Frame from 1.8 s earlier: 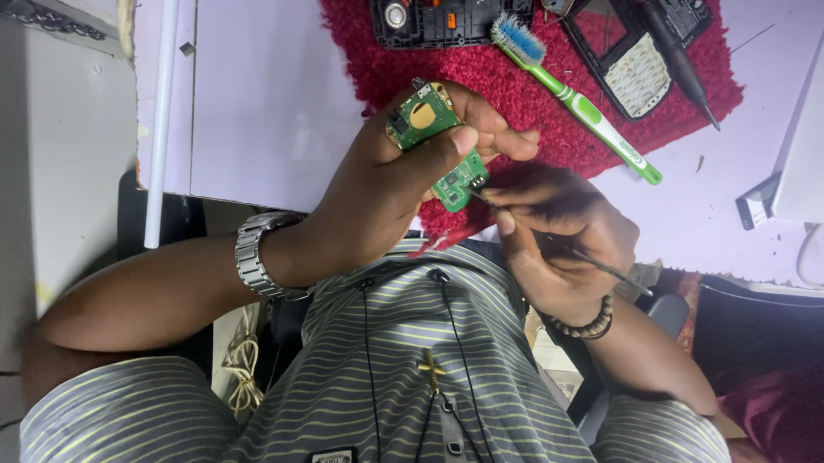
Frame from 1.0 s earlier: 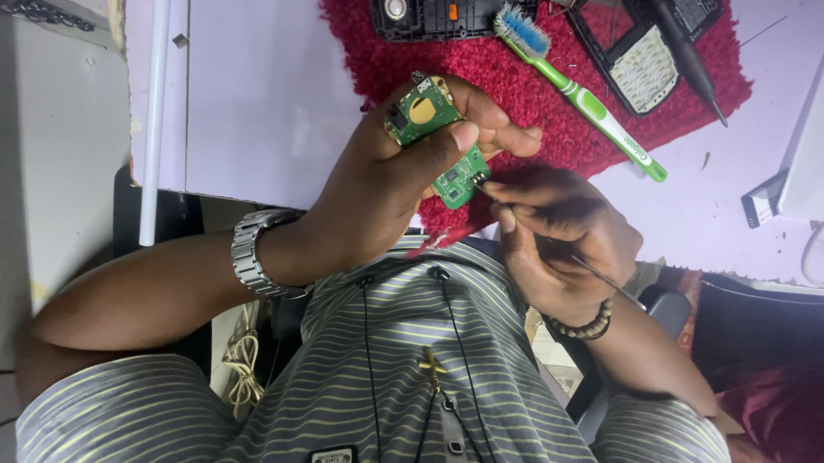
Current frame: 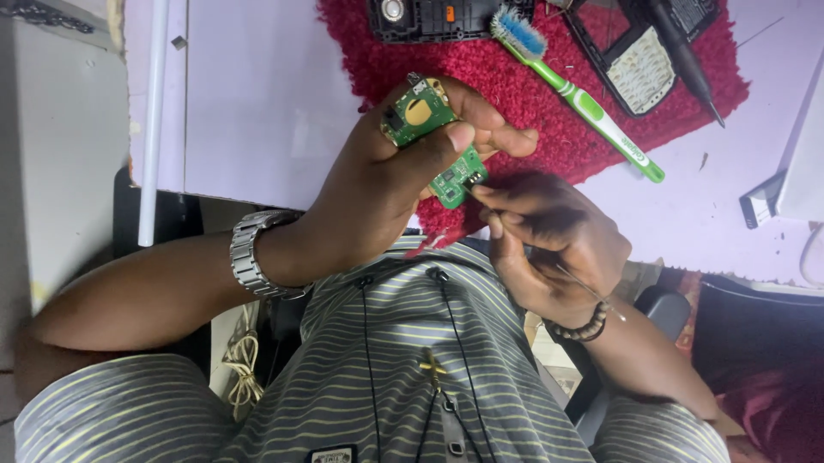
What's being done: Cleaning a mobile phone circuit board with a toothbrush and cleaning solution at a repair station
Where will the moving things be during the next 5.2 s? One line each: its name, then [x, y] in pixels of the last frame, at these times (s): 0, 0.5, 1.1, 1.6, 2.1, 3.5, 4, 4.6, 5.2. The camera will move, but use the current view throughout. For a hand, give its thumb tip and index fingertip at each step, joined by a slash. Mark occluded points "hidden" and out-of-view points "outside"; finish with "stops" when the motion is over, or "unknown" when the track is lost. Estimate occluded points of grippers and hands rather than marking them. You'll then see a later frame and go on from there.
right hand: [500, 226]/[512, 226] [497, 222]/[509, 225] [497, 227]/[500, 222] [495, 213]/[483, 212] [492, 221]/[476, 213] [493, 220]/[499, 219] [494, 219]/[496, 215] [493, 217]/[516, 232] [497, 214]/[514, 225]

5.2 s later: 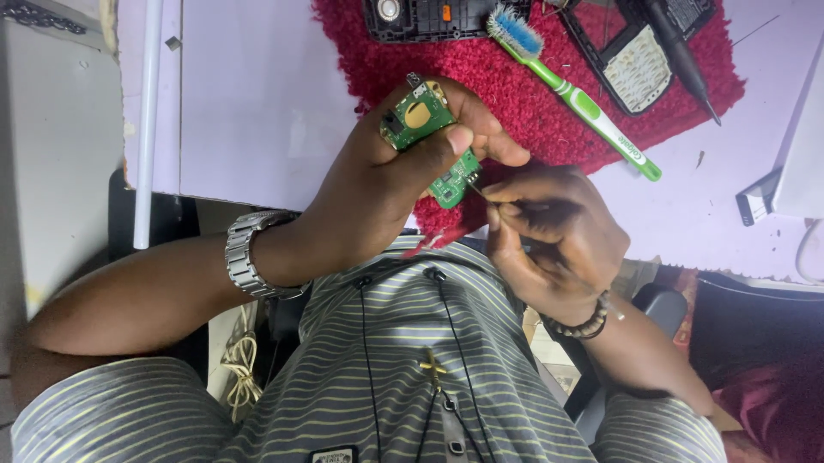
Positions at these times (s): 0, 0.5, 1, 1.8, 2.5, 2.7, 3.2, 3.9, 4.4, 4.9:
thin metal tweezers: [545, 250] [555, 233] [557, 236] [556, 234] [555, 235] [550, 236] [556, 233] [553, 231] [567, 240] [558, 229]
right hand: [497, 213]/[514, 224] [501, 202]/[518, 204] [499, 202]/[519, 210] [498, 201]/[517, 211] [495, 202]/[512, 202] [495, 199]/[512, 205] [497, 202]/[514, 211] [492, 200]/[507, 204] [503, 202]/[523, 213] [499, 195]/[517, 203]

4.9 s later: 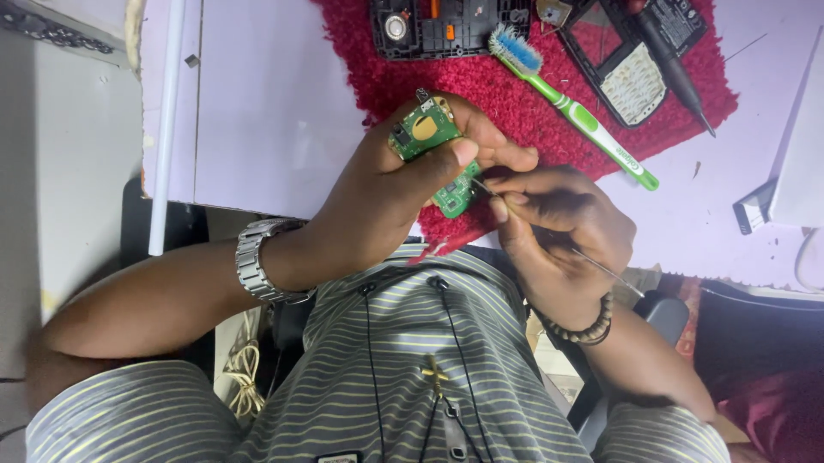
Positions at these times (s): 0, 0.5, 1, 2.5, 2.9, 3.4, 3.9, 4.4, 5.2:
green phone circuit board: [436, 156] [438, 153] [437, 154] [393, 203] [388, 201] [386, 200] [386, 202] [384, 203] [401, 203]
thin metal tweezers: [558, 238] [552, 240] [568, 233] [537, 197] [534, 196] [531, 196] [533, 204] [539, 200] [606, 64]
left hand: [472, 148]/[504, 150] [474, 144]/[504, 150] [472, 144]/[501, 129] [344, 112]/[438, 124] [342, 112]/[433, 124] [343, 109]/[430, 124] [341, 114]/[432, 128] [342, 115]/[433, 128] [370, 107]/[444, 127]
right hand: [500, 206]/[518, 213] [498, 208]/[515, 217] [516, 208]/[531, 208] [472, 216]/[499, 200] [473, 215]/[503, 207] [469, 217]/[501, 210] [469, 217]/[494, 211] [472, 215]/[509, 206] [594, 57]/[623, 73]

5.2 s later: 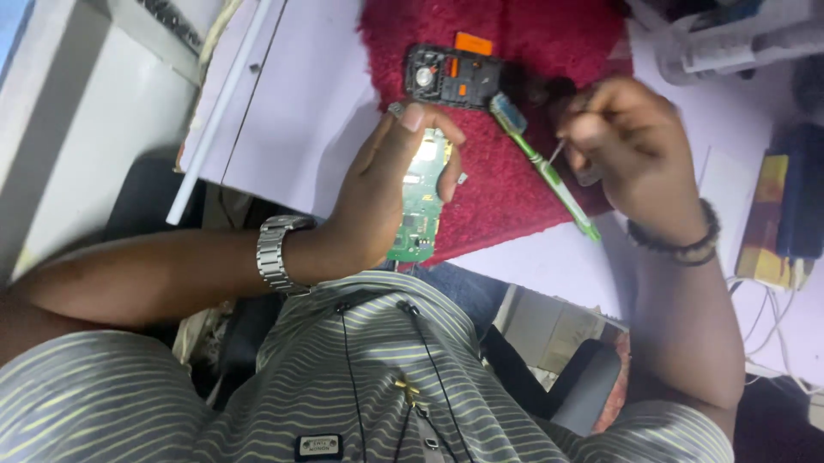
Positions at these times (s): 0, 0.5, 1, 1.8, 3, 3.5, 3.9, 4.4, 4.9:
green phone circuit board: [421, 193] [451, 155] [440, 169] [436, 166] [441, 166] [443, 167] [445, 168] [437, 166] [438, 161]
green and white toothbrush: [545, 168] [545, 168] [545, 168] [545, 168] [545, 168] [545, 168] [545, 168] [545, 173] [585, 120]
clear plastic bottle: [747, 51] [774, 42] [790, 37] hidden [689, 49] [700, 65] [707, 75] [713, 84] [713, 84]
left hand: [419, 111]/[462, 144] [453, 80]/[479, 66] [415, 95]/[470, 100] [415, 101]/[462, 103] [427, 101]/[466, 109] [426, 101]/[467, 108] [428, 99]/[468, 106] [420, 101]/[465, 104] [423, 100]/[476, 105]
right hand: [568, 122]/[587, 138] [666, 64]/[679, 59] [726, 28]/[721, 5] unknown

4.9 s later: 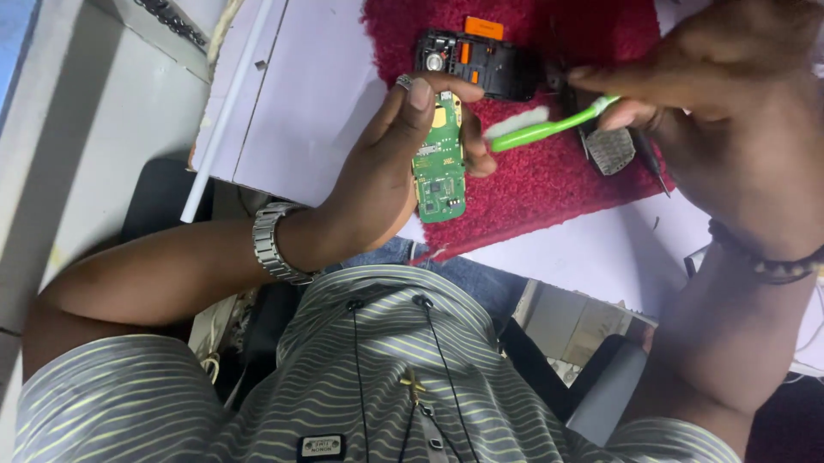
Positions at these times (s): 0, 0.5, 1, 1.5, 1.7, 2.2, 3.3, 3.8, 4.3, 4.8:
green phone circuit board: [439, 157] [430, 148] [428, 148] [428, 146] [425, 146] [424, 146] [428, 152] [426, 144] stops
green and white toothbrush: [599, 107] [523, 152] [503, 148] [527, 128] [526, 127] [498, 155] [495, 154] [512, 118] [500, 146] [489, 156]
left hand: [420, 93]/[479, 97] [404, 90]/[457, 99] [399, 83]/[450, 94] [403, 85]/[454, 99] [401, 84]/[452, 97] [399, 87]/[452, 99] [399, 96]/[450, 104] [399, 87]/[451, 96] [412, 90]/[458, 99] [410, 87]/[456, 94]
right hand: [598, 97]/[586, 69] [490, 165]/[523, 158] [484, 143]/[508, 146] [496, 136]/[507, 150] [494, 141]/[507, 148] [483, 152]/[519, 144] [480, 145]/[509, 148] [486, 132]/[522, 138] [477, 163]/[532, 158] [482, 153]/[521, 148]

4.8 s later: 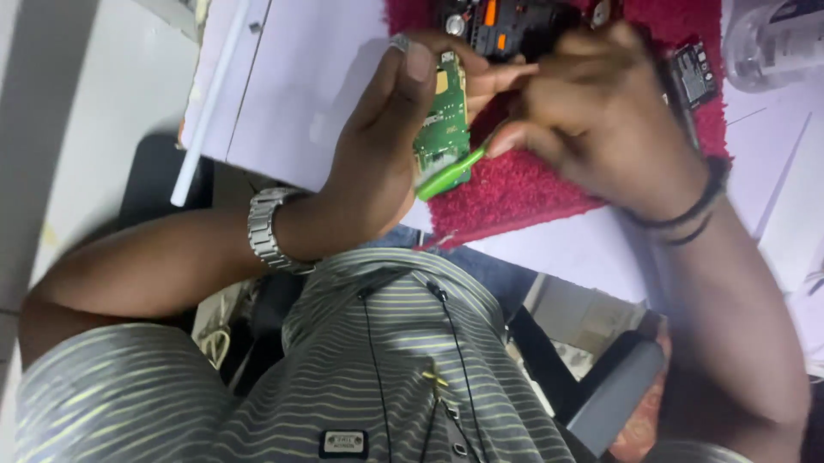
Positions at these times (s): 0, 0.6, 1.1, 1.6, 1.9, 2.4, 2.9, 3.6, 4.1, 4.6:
green and white toothbrush: [509, 138] [530, 117] [546, 79] [534, 96] [525, 120] [517, 119] [515, 133] [518, 133] [544, 100] [537, 107]
left hand: [418, 56]/[473, 65] [410, 55]/[468, 68] [413, 47]/[468, 65] [411, 56]/[469, 68] [402, 51]/[467, 71] [410, 53]/[468, 66] [422, 59]/[479, 72] stops
right hand: [500, 134]/[546, 129] [521, 113]/[569, 117] [515, 98]/[546, 104] [510, 115]/[551, 121] [539, 90]/[584, 131] [493, 137]/[552, 124] [499, 142]/[559, 133] [520, 124]/[546, 137] [513, 121]/[587, 110] [519, 110]/[534, 132]

